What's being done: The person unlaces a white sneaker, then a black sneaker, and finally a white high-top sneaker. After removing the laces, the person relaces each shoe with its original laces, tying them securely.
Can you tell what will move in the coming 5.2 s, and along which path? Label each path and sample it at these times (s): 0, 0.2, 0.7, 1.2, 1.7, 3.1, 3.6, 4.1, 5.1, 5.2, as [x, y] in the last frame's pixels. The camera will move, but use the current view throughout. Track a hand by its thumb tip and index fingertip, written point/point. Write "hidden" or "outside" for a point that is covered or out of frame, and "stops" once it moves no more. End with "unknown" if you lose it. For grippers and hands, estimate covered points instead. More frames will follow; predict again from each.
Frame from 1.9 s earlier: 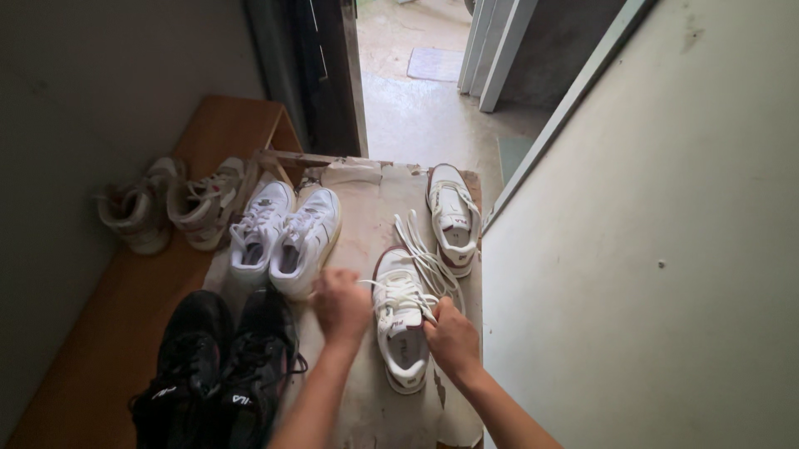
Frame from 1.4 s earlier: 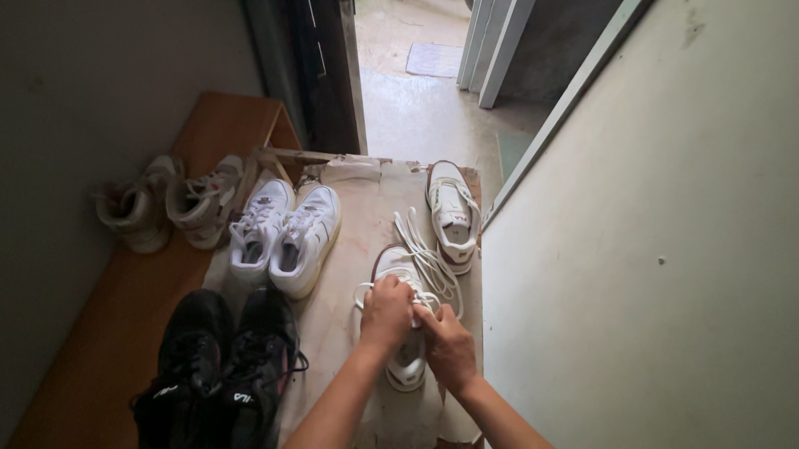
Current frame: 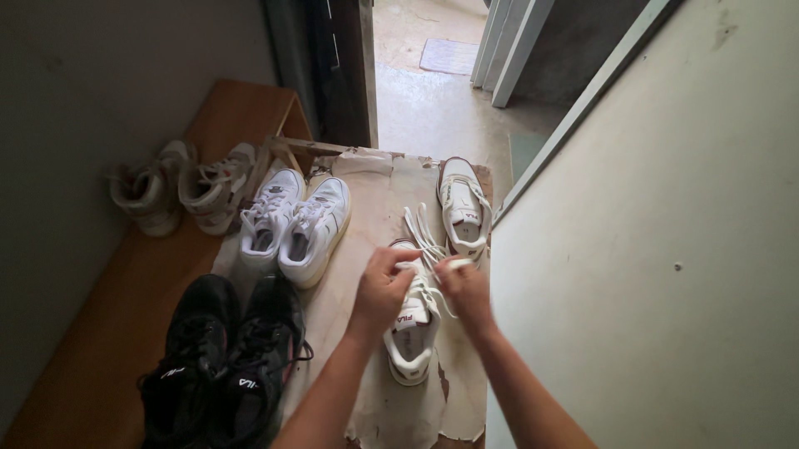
white shoelace: [428, 286] [441, 295] [410, 286] [399, 292] [390, 292] [403, 287] [388, 296] [386, 298] [391, 291] [402, 284]
left hand: [409, 279]/[413, 268] [396, 297]/[397, 295] [402, 297]/[395, 288] [381, 289]/[381, 289] [358, 287]/[358, 283] [390, 293]/[383, 284] [334, 278]/[329, 278] [398, 309]/[379, 293] [398, 311]/[377, 303] [398, 310]/[376, 303]
right hand: [438, 266]/[433, 275] [466, 267]/[466, 270] [413, 333]/[411, 302] [416, 318]/[419, 303] [419, 318]/[418, 304] [416, 311]/[419, 304] [419, 314]/[420, 308] [402, 292]/[403, 291] [408, 289]/[409, 286] [426, 274]/[425, 277]

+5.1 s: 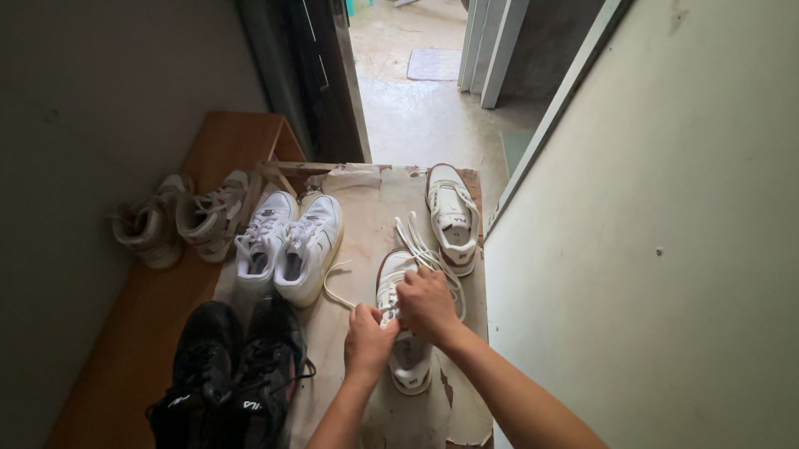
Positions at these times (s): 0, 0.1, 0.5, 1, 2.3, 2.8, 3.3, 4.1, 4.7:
white shoelace: [388, 302] [399, 294] [394, 302] [423, 290] [411, 289] [415, 290] [407, 292] [411, 291] [416, 292]
left hand: [396, 321]/[375, 315] [396, 321]/[375, 315] [397, 321]/[376, 318] [395, 322]/[372, 317] [384, 311]/[379, 314] [390, 307]/[375, 303] [384, 307]/[374, 306] [386, 292]/[386, 291] [399, 297]/[396, 296]
right hand: [405, 299]/[406, 296] [421, 283]/[421, 286] [405, 305]/[403, 292] [480, 263]/[481, 267] [398, 311]/[399, 311] [400, 309]/[401, 309] [407, 303]/[408, 305] [426, 316]/[438, 314] [424, 316]/[436, 312]

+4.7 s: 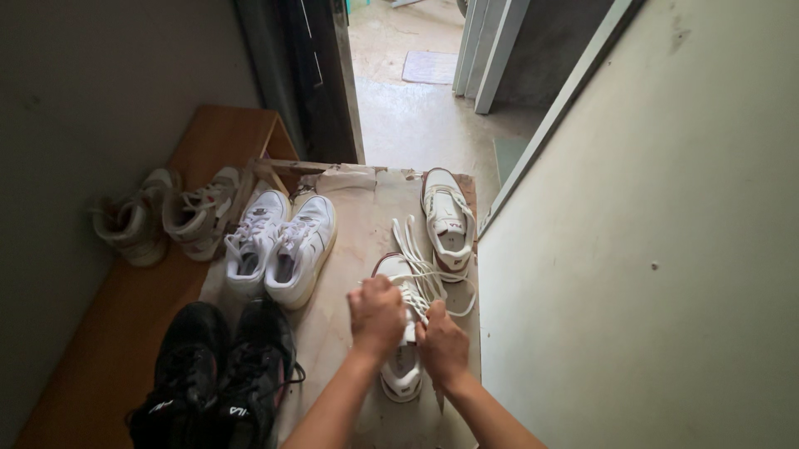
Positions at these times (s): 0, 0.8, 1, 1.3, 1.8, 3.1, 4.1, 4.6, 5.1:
white shoelace: [412, 294] [401, 298] [394, 295] [396, 292] [393, 291] [382, 298] [396, 301] [394, 297] [384, 300]
left hand: [395, 299]/[392, 299] [379, 297]/[376, 295] [349, 292]/[347, 294] [395, 304]/[394, 291] [405, 298]/[398, 291] [377, 314]/[366, 308] [384, 322]/[370, 313] [377, 319]/[364, 311] [374, 317]/[362, 307]
right hand: [420, 319]/[431, 316] [419, 322]/[431, 317] [415, 322]/[427, 319] [405, 312]/[422, 310] [406, 305]/[417, 304] [406, 285]/[408, 286] [430, 286]/[424, 275] [431, 278]/[430, 281] [398, 308]/[387, 286]

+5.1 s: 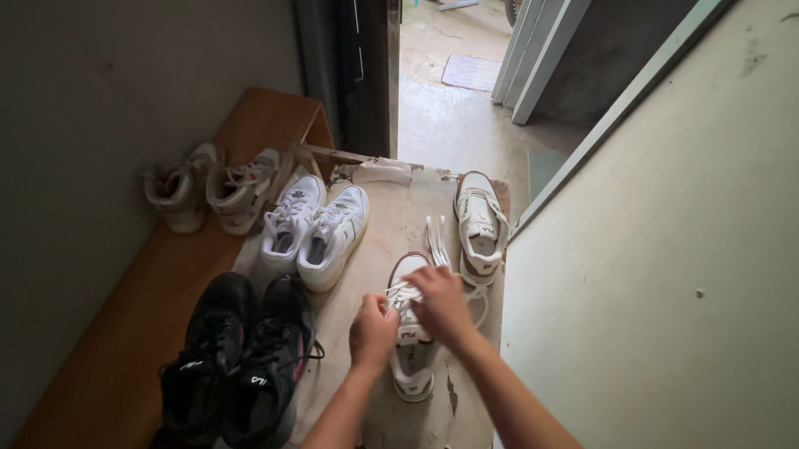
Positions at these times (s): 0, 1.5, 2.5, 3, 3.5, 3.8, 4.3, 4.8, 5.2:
white shoelace: [406, 293] [412, 286] [432, 294] [425, 289] [389, 288] [408, 291] [405, 294] [402, 291] [395, 295]
left hand: [392, 309]/[381, 298] [398, 299]/[388, 298] [421, 300]/[420, 295] [403, 288]/[407, 281] [313, 267]/[313, 269] [393, 291]/[398, 280] [363, 287]/[365, 289] [384, 291]/[391, 278] [417, 302]/[415, 297]
right hand: [419, 303]/[410, 280] [404, 308]/[402, 303] [432, 318]/[444, 310] [437, 319]/[441, 310] [436, 317]/[442, 303] [430, 309]/[433, 287] [433, 320]/[442, 286] [422, 319]/[416, 301] [425, 323]/[420, 305]

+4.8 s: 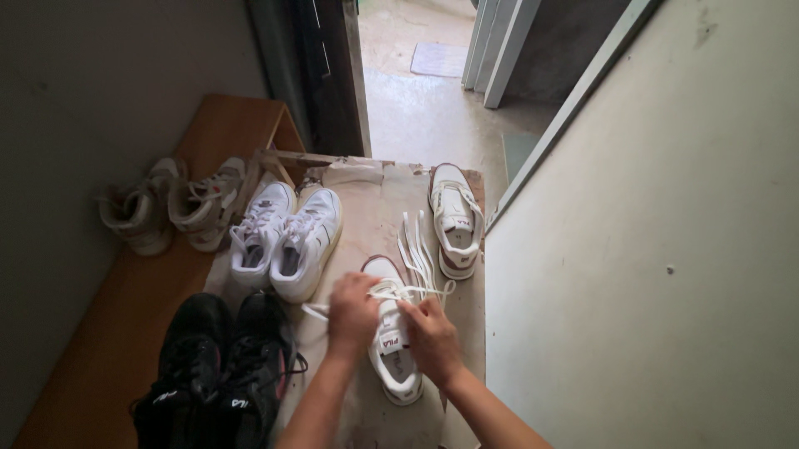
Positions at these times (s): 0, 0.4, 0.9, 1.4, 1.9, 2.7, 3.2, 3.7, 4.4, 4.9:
white shoelace: [386, 292] [379, 296] [383, 295] [386, 300] [386, 298] [386, 296] [375, 296] [373, 294] [363, 295] [384, 291]
left hand: [367, 293]/[374, 279] [402, 301]/[400, 296] [397, 299]/[396, 298] [386, 315]/[365, 301] [361, 311]/[361, 298] [359, 295]/[353, 294] [405, 302]/[398, 292] [385, 294]/[380, 288] [403, 303]/[399, 298] [390, 298]/[388, 294]
right hand: [407, 318]/[400, 301] [412, 323]/[404, 305] [411, 313]/[410, 305] [399, 318]/[402, 308] [409, 304]/[417, 304] [416, 300]/[420, 306] stops

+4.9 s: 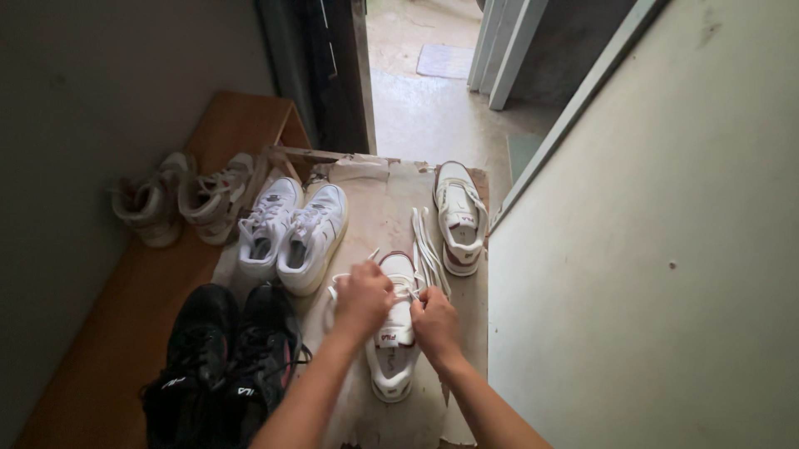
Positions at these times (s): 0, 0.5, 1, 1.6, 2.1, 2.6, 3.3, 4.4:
white shoelace: [385, 288] [371, 289] [363, 291] [355, 288] [362, 284] [375, 284] [366, 284] [381, 289]
left hand: [391, 295]/[389, 291] [328, 283]/[321, 283] [345, 291]/[333, 280] [375, 300]/[370, 300] [377, 300]/[372, 299] [373, 299]/[368, 300] stops
right hand: [418, 299]/[422, 299] [422, 299]/[424, 300] [410, 304]/[414, 287] [387, 289]/[390, 286] [404, 291]/[399, 278] [429, 273]/[430, 276] [386, 297]/[389, 288] [397, 295]/[393, 285]

